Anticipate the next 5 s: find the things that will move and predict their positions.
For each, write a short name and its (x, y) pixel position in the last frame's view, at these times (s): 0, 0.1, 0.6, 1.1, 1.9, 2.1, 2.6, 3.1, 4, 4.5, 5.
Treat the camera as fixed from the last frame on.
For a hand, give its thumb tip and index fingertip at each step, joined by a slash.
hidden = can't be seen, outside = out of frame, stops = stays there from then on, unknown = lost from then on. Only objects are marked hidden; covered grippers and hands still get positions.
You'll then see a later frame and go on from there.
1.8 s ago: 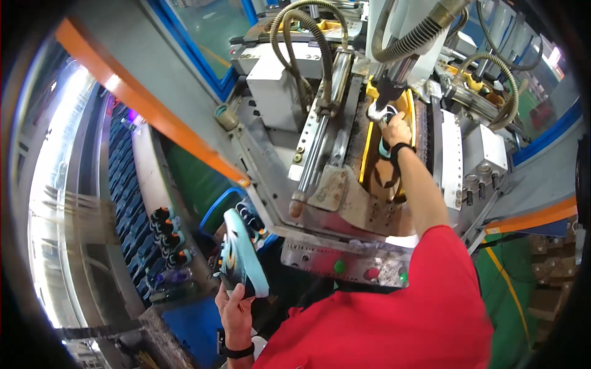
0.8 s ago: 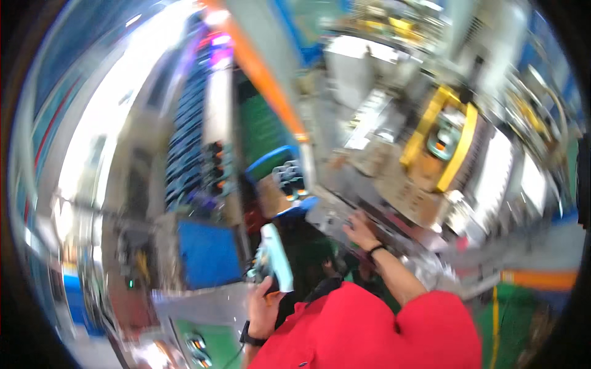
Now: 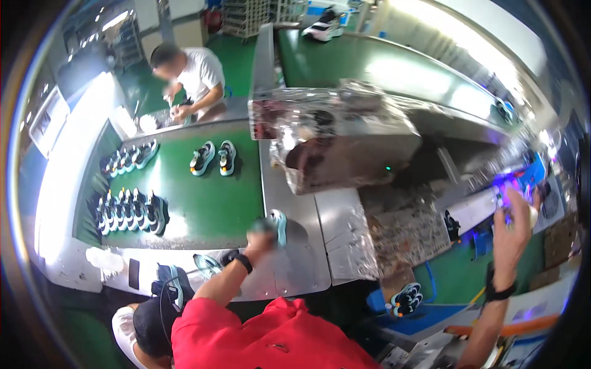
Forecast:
black and mint sneaker: (272, 229) (256, 209) (238, 155) (233, 157) stops
black and mint sneaker: hidden hidden hidden hidden hidden hidden outside outside (423, 368) outside outside
black and mint sneaker: (323, 28) (323, 28) (323, 28) (356, 35) (461, 342) outside hidden hidden outside stops
left hand: (271, 234)/(270, 234) (261, 213)/(259, 216) (245, 174)/(233, 169) (257, 188)/(249, 180) (452, 346)/(461, 336) outside outside outside (412, 357)/(412, 354) (405, 365)/(404, 363) outside/(389, 367)
right hand: (502, 214)/(507, 194) (482, 132)/(475, 105) (354, 21)/(322, 14) (381, 42)/(376, 30) (458, 365)/(478, 355) outside unknown

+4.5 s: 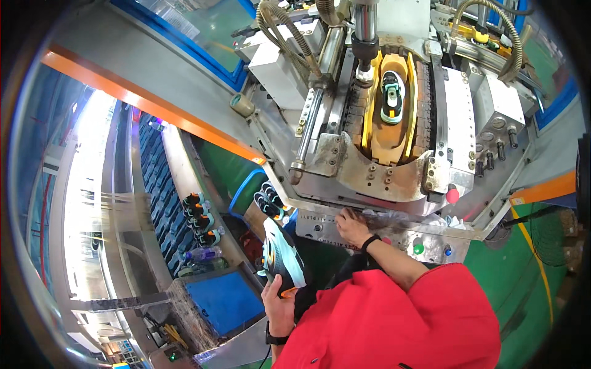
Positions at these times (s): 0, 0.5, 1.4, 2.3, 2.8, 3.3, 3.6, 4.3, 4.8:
black and mint sneaker: (283, 258) (294, 271) (279, 355) outside outside outside hidden hidden hidden
black and mint sneaker: hidden hidden (102, 261) (102, 261) (105, 270) (117, 298) (113, 333) (244, 252) (485, 189)
black and mint sneaker: hidden hidden hidden hidden hidden hidden hidden (333, 249) (401, 103)
left hand: (277, 276)/(280, 270) (290, 288)/(293, 279) (285, 352)/(287, 350) (225, 353)/(219, 352) (190, 342)/(184, 337) (203, 328)/(197, 326) (190, 348)/(180, 341) (226, 282)/(229, 257) (404, 116)/(381, 107)
right hand: (337, 227)/(339, 221) (332, 233)/(333, 223) outside (108, 291)/(101, 285) (112, 289)/(96, 279) (123, 312)/(111, 310) (122, 352)/(105, 347) (255, 313)/(256, 260) (487, 211)/(503, 186)

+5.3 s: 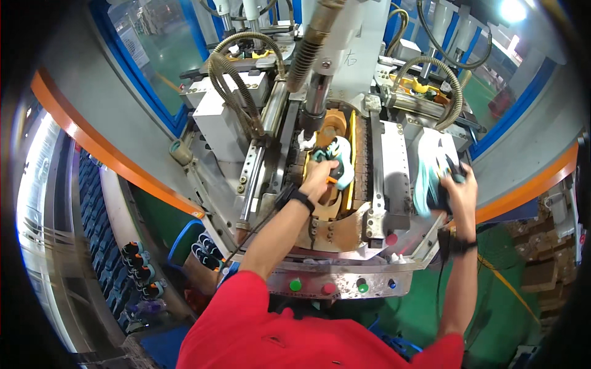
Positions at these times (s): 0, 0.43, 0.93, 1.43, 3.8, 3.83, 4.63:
black and mint sneaker: (436, 173) (336, 149) (332, 149) (332, 149) hidden hidden hidden
black and mint sneaker: (336, 162) (234, 251) (220, 295) (231, 309) outside stops
left hand: (333, 162)/(329, 163) (234, 282)/(232, 265) (216, 309)/(219, 304) (228, 324)/(229, 319) outside outside unknown
right hand: (442, 177)/(452, 166) (338, 139)/(347, 132) (308, 213)/(308, 204) (282, 274)/(281, 270) (123, 271)/(122, 264) (120, 282)/(119, 276) (135, 343)/(133, 336)

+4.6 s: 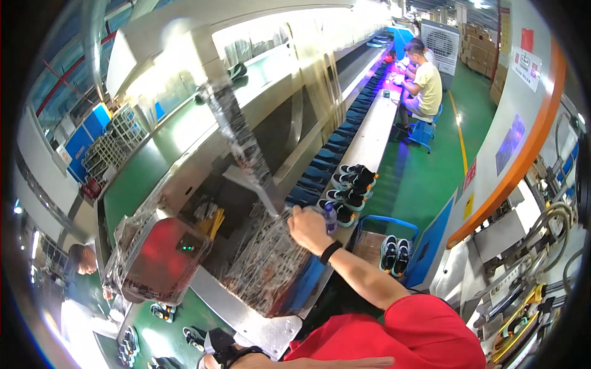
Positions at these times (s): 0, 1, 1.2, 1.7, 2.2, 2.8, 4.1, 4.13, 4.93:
left hand: outside outside/(467, 282) (443, 358)/(480, 268) (426, 355)/(464, 271) (405, 337)/(446, 273) (411, 322)/(453, 262) (418, 285)/(450, 236) (411, 284)/(444, 236) (357, 320)/(403, 281)

